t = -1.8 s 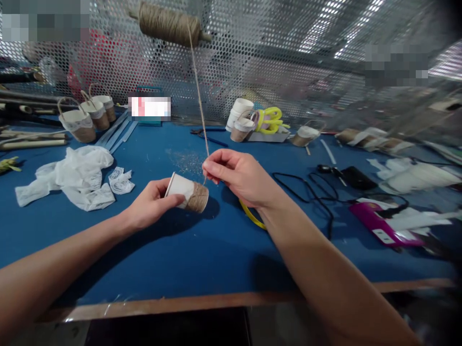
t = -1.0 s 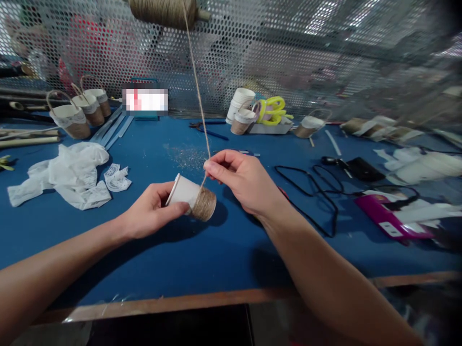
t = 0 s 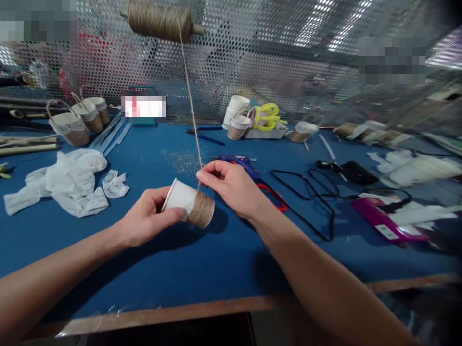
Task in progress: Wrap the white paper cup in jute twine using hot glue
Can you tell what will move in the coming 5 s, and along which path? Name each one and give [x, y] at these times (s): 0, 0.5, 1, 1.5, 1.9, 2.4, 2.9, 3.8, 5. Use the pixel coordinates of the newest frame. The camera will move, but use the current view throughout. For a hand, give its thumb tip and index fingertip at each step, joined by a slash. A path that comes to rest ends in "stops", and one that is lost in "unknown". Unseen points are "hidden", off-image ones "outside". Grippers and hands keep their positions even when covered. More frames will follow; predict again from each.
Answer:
white paper cup wrapped in twine: [189, 205] [189, 202] [189, 200] [188, 195] [181, 200] [181, 199] [184, 203] [204, 255] [191, 209]
jute twine strand: [200, 161] [195, 164] [194, 163] [194, 163] [183, 169] [182, 166] [184, 135] hidden [169, 165]
left hand: [188, 210]/[190, 208] [186, 211]/[188, 208] [183, 207]/[186, 212] [186, 198]/[188, 198] [186, 198]/[185, 194] [185, 202]/[184, 197] [190, 208]/[191, 199] [200, 261]/[214, 250] [195, 216]/[195, 208]
right hand: [196, 173]/[199, 179] [192, 178]/[195, 183] [192, 177]/[194, 185] [192, 176]/[195, 182] [185, 187]/[188, 187] [183, 180]/[186, 179] [177, 72]/[178, 77] unknown

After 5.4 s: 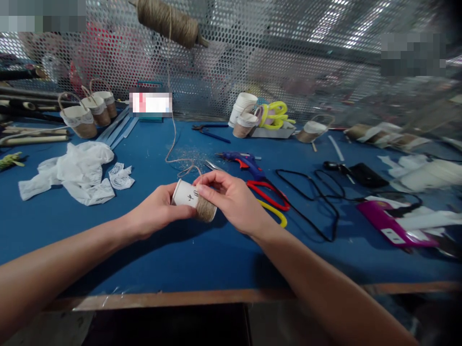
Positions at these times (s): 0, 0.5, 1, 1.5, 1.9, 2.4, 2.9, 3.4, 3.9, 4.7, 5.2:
white paper cup wrapped in twine: [195, 201] [193, 202] [192, 198] [199, 178] [196, 180] [197, 177] [196, 171] [183, 186] stops
blue hot glue gun: [244, 161] [244, 161] [244, 161] [244, 161] [244, 161] [244, 161] [244, 161] [244, 161] [244, 161] [244, 160] [237, 168]
jute twine strand: [175, 161] [175, 161] [173, 161] [169, 155] stops
left hand: [198, 212]/[198, 200] [197, 206]/[195, 201] [196, 196]/[197, 193] [171, 164]/[174, 166] [168, 167]/[167, 174] [174, 173]/[174, 170] [170, 158]/[169, 178] [186, 177]/[189, 178] [184, 175]/[186, 183] [183, 176]/[184, 184] [182, 172]/[182, 183]
right hand: [198, 187]/[198, 188] [197, 188]/[196, 189] [198, 182]/[194, 182] [211, 164]/[205, 171] [209, 170]/[204, 169] [211, 164]/[203, 170] [209, 166]/[206, 163] [193, 200]/[191, 178] [190, 207]/[186, 185] [248, 168]/[246, 161] [225, 184]/[225, 187]

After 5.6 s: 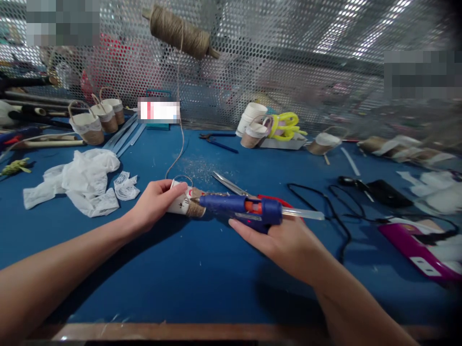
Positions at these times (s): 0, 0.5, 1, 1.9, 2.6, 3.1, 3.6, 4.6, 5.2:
blue hot glue gun: [245, 210] [243, 214] [242, 215] [239, 208] [241, 205] [244, 213] [246, 209] [243, 221] [247, 208]
right hand: [239, 220]/[231, 222] [240, 221]/[232, 226] [234, 220]/[231, 229] [234, 215]/[225, 222] [236, 215]/[228, 217] [246, 218]/[237, 223] [251, 217]/[231, 220] [240, 228]/[235, 232] [250, 218]/[233, 218]

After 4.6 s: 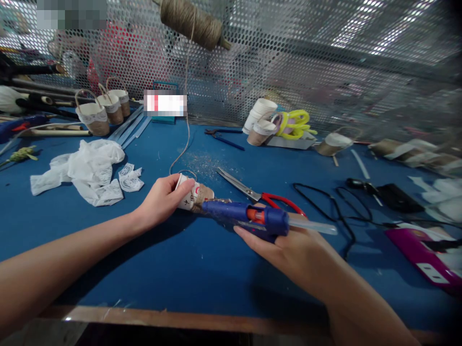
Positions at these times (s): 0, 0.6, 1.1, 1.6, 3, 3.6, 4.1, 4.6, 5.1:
white paper cup wrapped in twine: [195, 196] [195, 197] [196, 197] [195, 197] [195, 197] [195, 197] [195, 197] [210, 212] [211, 217]
blue hot glue gun: [249, 217] [254, 203] [253, 202] hidden hidden [250, 187] [266, 162] [268, 172] [268, 172]
jute twine strand: [178, 158] [178, 158] [178, 158] [178, 158] [178, 158] [178, 158] [178, 158] [183, 165] [196, 170]
left hand: [195, 181]/[193, 192] [196, 182]/[194, 193] [196, 184]/[193, 194] [196, 183]/[194, 193] [196, 182]/[194, 192] [195, 184]/[193, 195] [195, 183]/[195, 192] [209, 216]/[200, 221] [211, 223]/[198, 230]
right hand: [245, 224]/[239, 228] [257, 214]/[237, 213] [252, 206]/[241, 213] unknown

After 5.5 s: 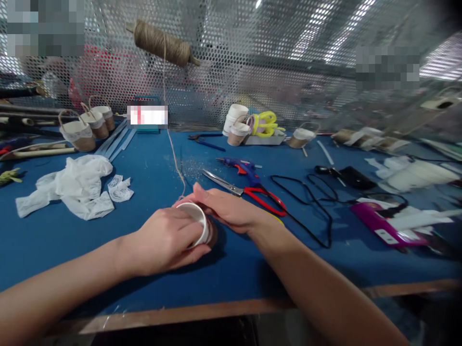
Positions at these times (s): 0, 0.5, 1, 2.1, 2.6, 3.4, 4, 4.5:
white paper cup wrapped in twine: [196, 225] [197, 221] [192, 214] [195, 214] [196, 213] [195, 214] [180, 193] [182, 192]
jute twine strand: [182, 179] [198, 170] [194, 173] [194, 174] [194, 175] [191, 176] [181, 169] [181, 169]
left hand: [206, 243]/[198, 244] [196, 205]/[198, 215] [191, 198]/[191, 210] [192, 203]/[192, 213] [192, 203]/[193, 212] [189, 197]/[190, 208] [175, 175]/[182, 183] [175, 177]/[182, 184]
right hand: [191, 186]/[182, 211] [210, 182]/[207, 188] [204, 195]/[204, 195] [198, 192]/[200, 195] [197, 194]/[198, 197] [194, 191]/[196, 195] [183, 209]/[191, 172] [185, 206]/[194, 178]

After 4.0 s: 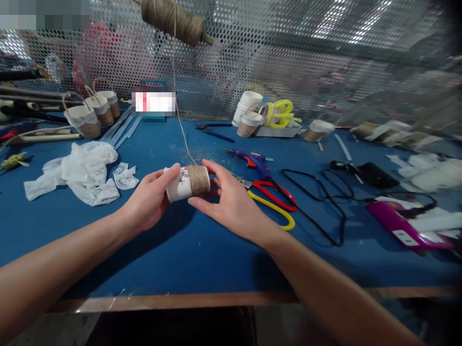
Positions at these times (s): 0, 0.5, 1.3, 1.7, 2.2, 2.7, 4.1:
white paper cup wrapped in twine: [188, 183] [190, 181] [194, 188] [199, 204] [194, 203] [190, 194] [185, 185]
blue hot glue gun: [253, 161] [253, 161] [253, 161] [253, 161] [253, 161] [256, 142] [241, 195]
left hand: [183, 163]/[190, 172] [183, 166]/[190, 173] [187, 171]/[191, 184] [197, 188]/[197, 202] [192, 183]/[191, 198] [187, 176]/[189, 191] [183, 169]/[183, 186]
right hand: [190, 199]/[199, 161] [193, 196]/[202, 167] [208, 177]/[203, 171] [212, 175]/[192, 180] [254, 137]/[250, 140] [253, 158]/[257, 153] [230, 203]/[224, 209]

